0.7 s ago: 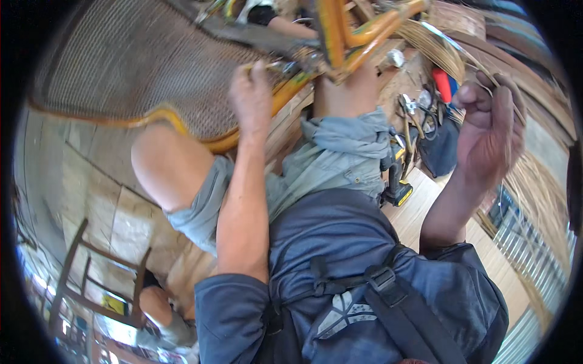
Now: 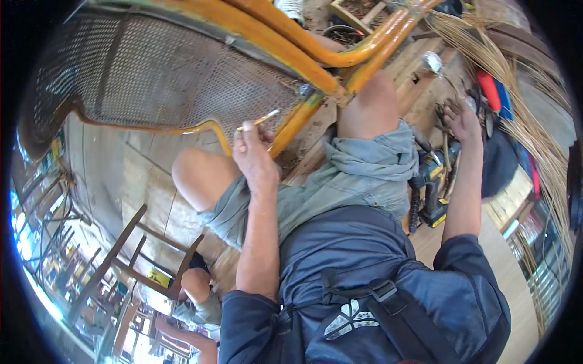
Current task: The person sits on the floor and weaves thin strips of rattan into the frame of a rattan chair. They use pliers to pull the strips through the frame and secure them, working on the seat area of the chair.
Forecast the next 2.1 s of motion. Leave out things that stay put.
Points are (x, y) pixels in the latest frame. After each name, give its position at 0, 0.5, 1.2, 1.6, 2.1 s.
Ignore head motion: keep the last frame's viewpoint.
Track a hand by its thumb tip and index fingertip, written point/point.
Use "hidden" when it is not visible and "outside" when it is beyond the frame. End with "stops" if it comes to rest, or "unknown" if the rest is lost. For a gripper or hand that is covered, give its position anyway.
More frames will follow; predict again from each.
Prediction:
left hand: (246, 123)/(258, 130) (307, 157)/(301, 158) (324, 109)/(303, 80) (317, 112)/(294, 90) (311, 103)/(291, 86)
right hand: (456, 96)/(449, 99) (420, 101)/(413, 95) (390, 92)/(383, 87) (390, 87)/(385, 81) (391, 85)/(385, 80)

